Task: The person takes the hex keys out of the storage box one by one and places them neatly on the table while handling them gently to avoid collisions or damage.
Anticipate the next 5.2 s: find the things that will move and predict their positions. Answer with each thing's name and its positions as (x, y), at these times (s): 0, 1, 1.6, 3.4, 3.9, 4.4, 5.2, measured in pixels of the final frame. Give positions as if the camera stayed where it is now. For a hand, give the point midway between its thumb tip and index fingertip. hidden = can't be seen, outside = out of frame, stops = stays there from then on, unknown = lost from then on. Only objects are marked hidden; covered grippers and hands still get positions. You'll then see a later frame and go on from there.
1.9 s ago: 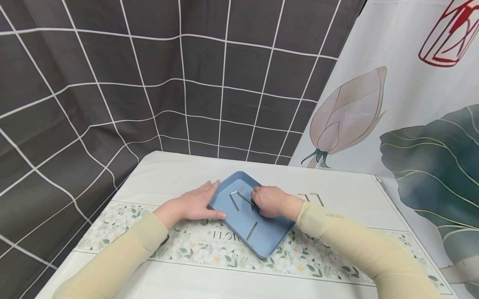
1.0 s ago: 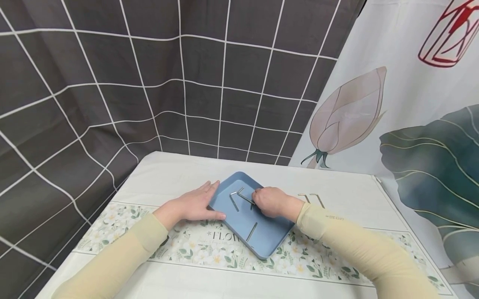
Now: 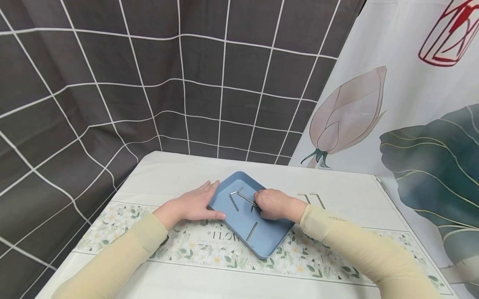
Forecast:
silver L-shaped hex key: (254, 205) (259, 202) (266, 199) (292, 193) (298, 192) (306, 192) (315, 192)
right hand: (265, 209) (270, 207) (276, 204) (300, 199) (306, 199) (313, 199) (325, 199)

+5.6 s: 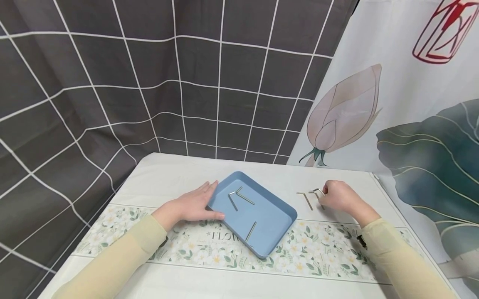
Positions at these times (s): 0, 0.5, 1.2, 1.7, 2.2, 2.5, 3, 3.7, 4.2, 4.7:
silver L-shaped hex key: (319, 191) (325, 191) (329, 192) stops
right hand: (329, 198) (334, 200) (339, 202) (338, 202) (338, 205) stops

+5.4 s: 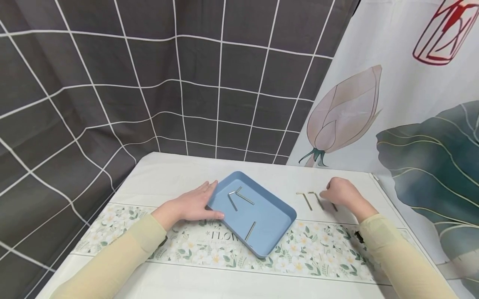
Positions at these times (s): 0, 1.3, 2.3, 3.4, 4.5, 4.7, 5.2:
right hand: (332, 196) (296, 187) (277, 196) (261, 209) (254, 221) (253, 223) (252, 228)

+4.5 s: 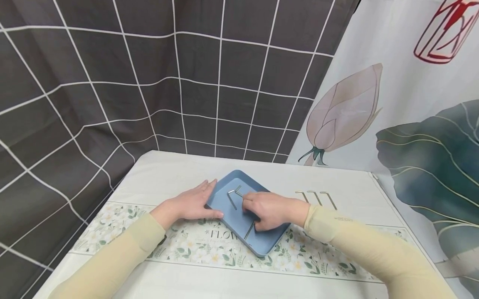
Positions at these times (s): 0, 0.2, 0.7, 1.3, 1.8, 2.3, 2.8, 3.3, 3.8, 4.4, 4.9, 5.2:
silver L-shaped hex key: (249, 230) (249, 230) (249, 230) (249, 230) (248, 231) (248, 232) (251, 227) (253, 222) (255, 217) (260, 210) (267, 204) (272, 202)
right hand: (253, 220) (252, 222) (252, 227) (252, 230) (254, 233) (255, 232) (261, 227) (264, 221) (268, 218) (273, 212) (281, 207) (286, 205)

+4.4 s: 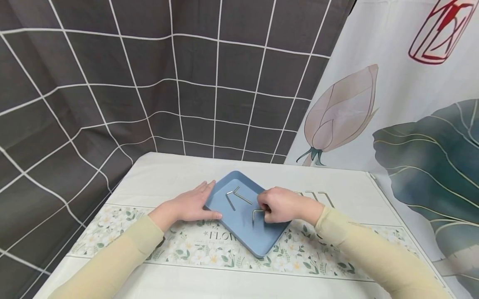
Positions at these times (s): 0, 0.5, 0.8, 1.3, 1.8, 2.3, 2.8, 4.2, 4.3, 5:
silver L-shaped hex key: (258, 211) (265, 205) (270, 203) (280, 199) (291, 196) (305, 193) (319, 191) (340, 194) stops
right hand: (272, 213) (279, 208) (285, 205) (294, 203) (305, 200) (319, 199) (331, 198) (349, 203) stops

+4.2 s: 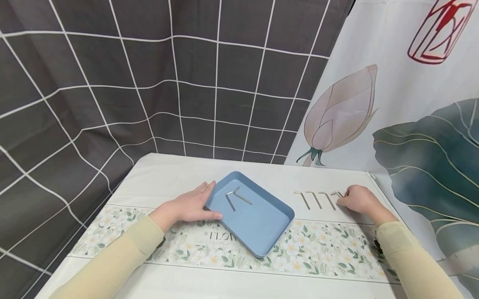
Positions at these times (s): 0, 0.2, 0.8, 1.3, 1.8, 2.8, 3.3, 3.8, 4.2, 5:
right hand: (349, 203) (350, 203) (349, 204) (349, 205) (349, 205) (331, 187) (311, 182) (293, 182) (280, 184) (261, 187)

